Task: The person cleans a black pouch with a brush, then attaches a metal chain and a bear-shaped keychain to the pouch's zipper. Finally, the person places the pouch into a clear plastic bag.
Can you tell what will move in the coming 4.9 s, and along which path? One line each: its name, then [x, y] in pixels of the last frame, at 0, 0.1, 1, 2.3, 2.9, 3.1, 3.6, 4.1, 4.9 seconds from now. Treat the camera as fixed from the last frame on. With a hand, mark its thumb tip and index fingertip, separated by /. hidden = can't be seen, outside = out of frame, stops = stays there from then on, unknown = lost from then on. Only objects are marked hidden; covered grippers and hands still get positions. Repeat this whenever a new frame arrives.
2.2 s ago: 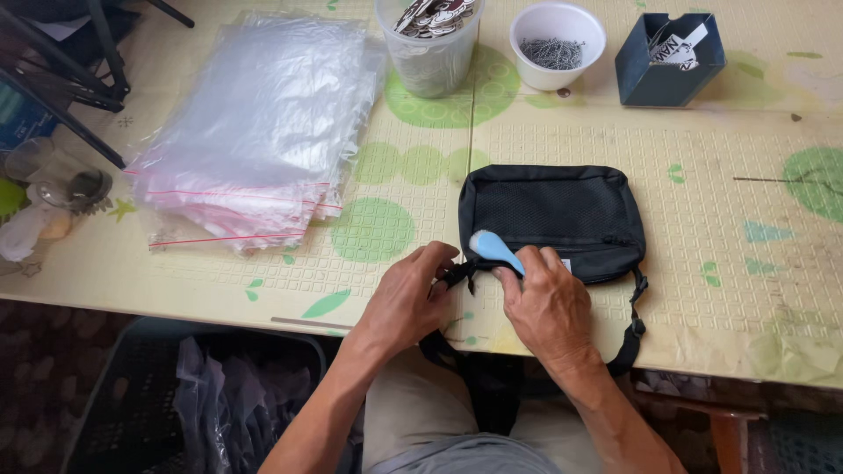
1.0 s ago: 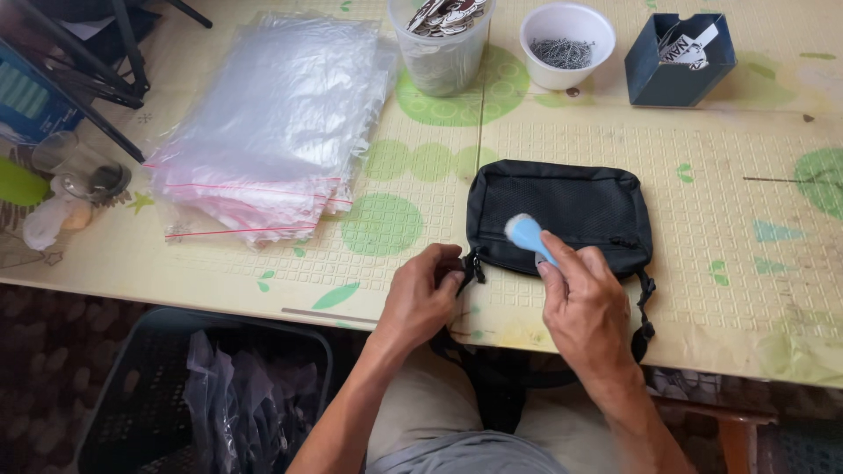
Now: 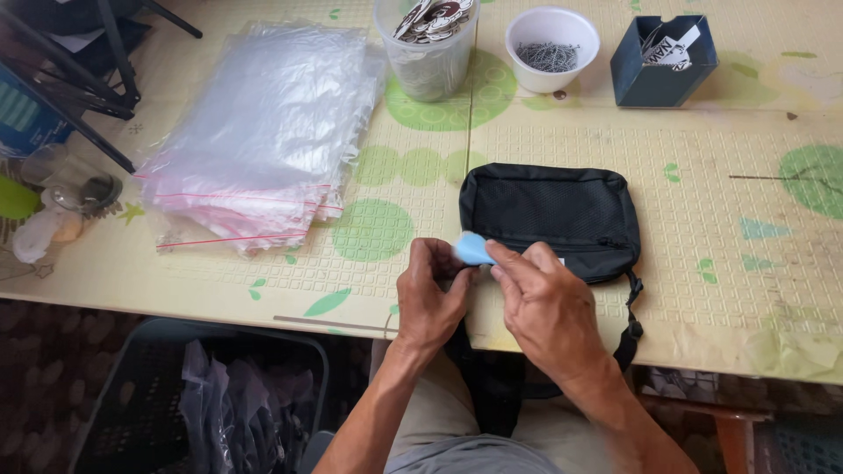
light blue cleaning brush: [490, 258] [490, 266] [529, 262] [496, 272] [706, 310] [702, 316] [651, 288] [669, 303] [672, 313]
left hand: [476, 270]/[450, 257] [465, 271]/[448, 256] [465, 265]/[457, 253] [456, 265]/[448, 240] [591, 284]/[585, 279] [626, 300]/[604, 287] [589, 273]/[595, 274] [601, 283]/[597, 273] [642, 268]/[630, 270]
right hand: [497, 267]/[483, 244] [498, 279]/[479, 259] [534, 276]/[529, 250] [499, 287]/[494, 255] [697, 325]/[711, 292] [707, 331]/[705, 302] [657, 307]/[651, 275] [671, 316]/[672, 284] [674, 331]/[677, 298]

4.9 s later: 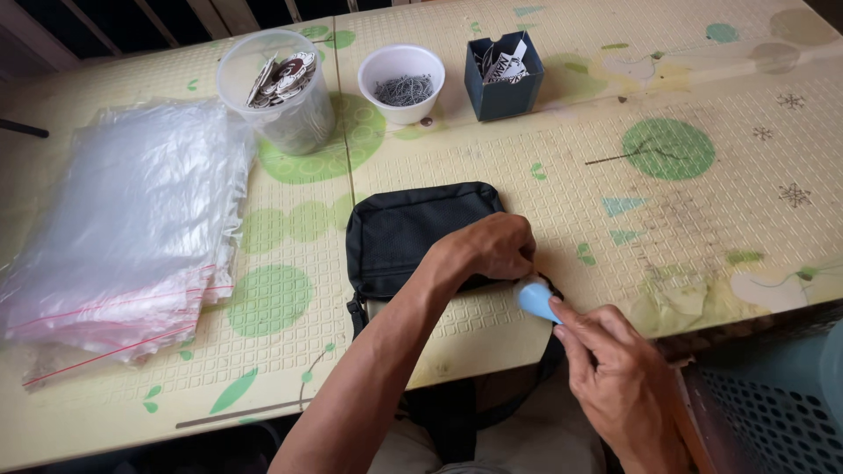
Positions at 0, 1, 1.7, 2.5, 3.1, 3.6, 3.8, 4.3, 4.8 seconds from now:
light blue cleaning brush: [552, 313] [597, 298] [558, 306] [557, 317] [538, 362] [552, 303] [481, 323] [453, 309] [475, 295]
left hand: [528, 272]/[520, 276] [517, 295]/[521, 284] [511, 301]/[505, 281] [502, 302]/[504, 281] [495, 293]/[506, 284] [427, 307]/[418, 279] [426, 316]/[416, 285] [404, 265]/[391, 283] [404, 265]/[377, 283]
right hand: [559, 329]/[552, 299] [598, 307]/[593, 281] [561, 315]/[554, 291] [562, 327]/[552, 302] [539, 370]/[520, 351] [554, 312]/[544, 288] [485, 335]/[472, 311] [468, 330]/[451, 291] [501, 327]/[476, 283]

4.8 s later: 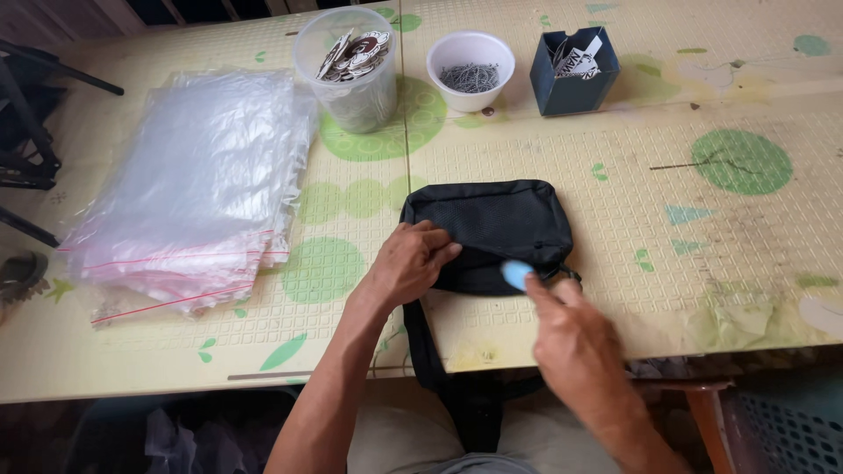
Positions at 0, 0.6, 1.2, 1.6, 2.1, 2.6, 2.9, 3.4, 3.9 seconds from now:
light blue cleaning brush: [528, 284] [477, 288] [667, 282] [646, 240] [634, 251] stops
left hand: [458, 248]/[430, 262] [459, 244]/[435, 265] [465, 252]/[447, 262] [466, 262]/[450, 272] [464, 234]/[460, 263] [451, 214]/[462, 261] [448, 218]/[462, 259] [468, 250]/[456, 260] [499, 267]/[489, 269]
right hand: [553, 319]/[530, 272] [484, 305]/[476, 272] [667, 298]/[678, 264] [637, 258]/[648, 235] [431, 291]/[434, 288] [409, 292]/[411, 287] [420, 295]/[418, 290] [477, 311]/[482, 305] [558, 300]/[571, 288]

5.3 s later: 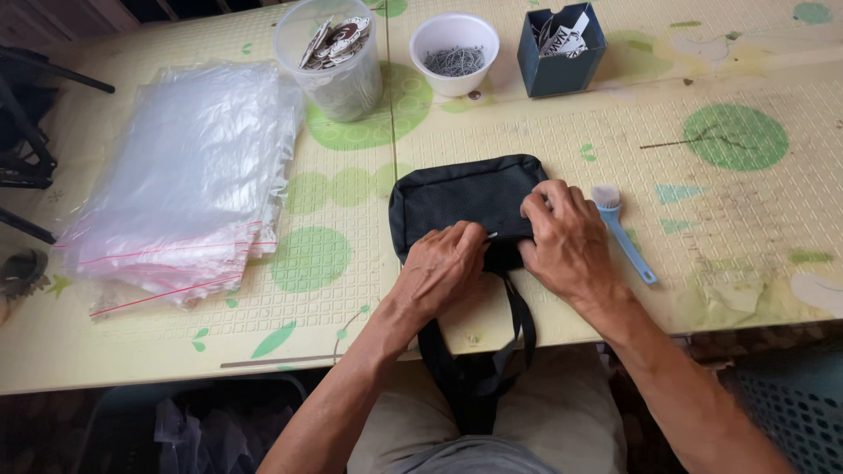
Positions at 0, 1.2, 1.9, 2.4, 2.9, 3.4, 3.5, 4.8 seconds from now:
left hand: [478, 250]/[474, 249] [485, 245]/[483, 220] [500, 243]/[485, 220] [495, 238]/[495, 230] [495, 250]/[492, 218] [501, 255]/[500, 228] [497, 253]/[499, 229] [504, 245]/[502, 223]
right hand: [531, 235]/[529, 215] [537, 227]/[544, 205] [544, 227]/[544, 202] [551, 219]/[550, 197] [516, 269]/[559, 270] [524, 253]/[525, 255] [538, 245]/[544, 228] [552, 264]/[584, 216]

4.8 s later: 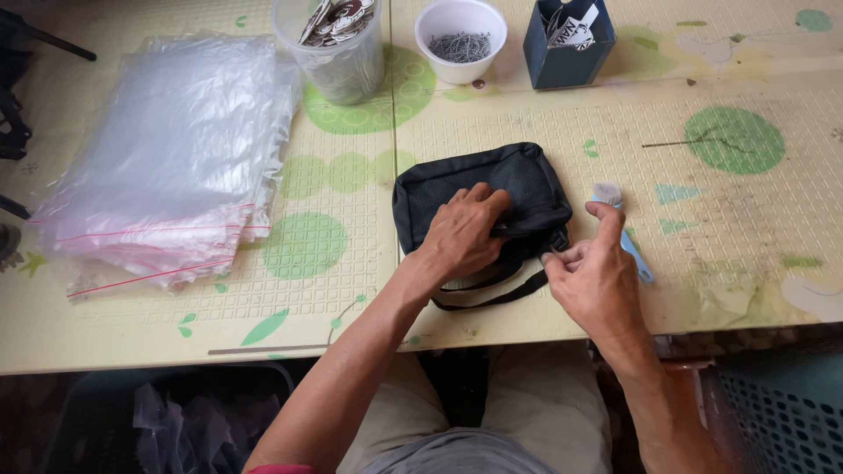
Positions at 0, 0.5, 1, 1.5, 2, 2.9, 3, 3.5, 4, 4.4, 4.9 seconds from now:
black zippered pouch with strap: [481, 208] [481, 210] [480, 207] [482, 206] [483, 210] [488, 213] [487, 214] [479, 211] [482, 209] [460, 209] [458, 212]
left hand: [504, 238]/[503, 216] [497, 241]/[505, 217] [504, 239]/[504, 212] [511, 239]/[502, 217] [510, 246]/[507, 223] [510, 236]/[500, 229] [483, 219]/[482, 222] [442, 278]/[443, 266] [448, 273]/[439, 273] [423, 266]/[416, 265] [482, 262]/[485, 245]
right hand: [553, 259]/[588, 211] [556, 236]/[561, 209] [557, 225]/[556, 188] [559, 226]/[556, 188] [557, 235]/[551, 185] [558, 239]/[554, 199] [554, 251]/[561, 203] [457, 281]/[470, 270] [463, 274]/[469, 264] [526, 255]/[537, 245] [517, 254]/[524, 236]

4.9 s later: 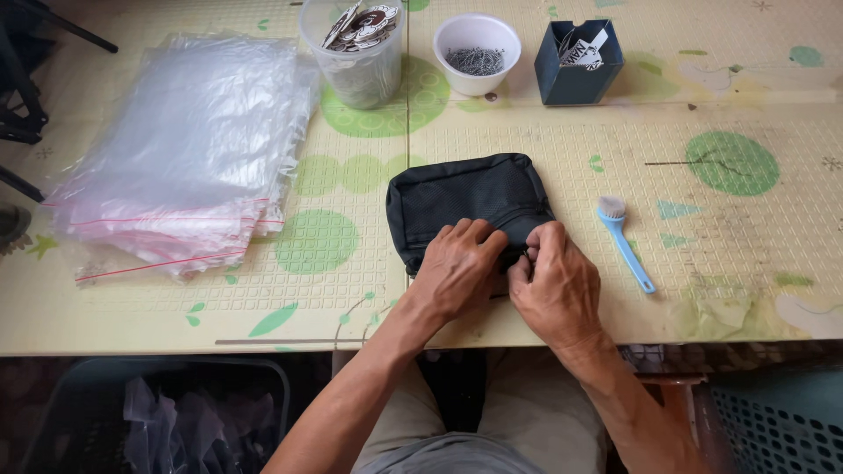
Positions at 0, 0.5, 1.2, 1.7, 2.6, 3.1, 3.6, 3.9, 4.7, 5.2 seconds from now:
left hand: [490, 268]/[494, 251] [494, 266]/[497, 253] [496, 260]/[495, 259] [502, 269]/[500, 256] [513, 258]/[510, 251] [510, 261]/[509, 252] [520, 262]/[515, 248] [524, 256]/[513, 246] [521, 246]/[510, 242] [520, 251]/[510, 248]
right hand: [526, 261]/[533, 243] [528, 257]/[522, 250] [548, 265]/[551, 243] [545, 261]/[536, 231] [539, 260]/[537, 233] [544, 248]/[541, 239] [547, 252]/[538, 236] [529, 271]/[537, 232] [536, 274]/[551, 222] [533, 253]/[534, 234]

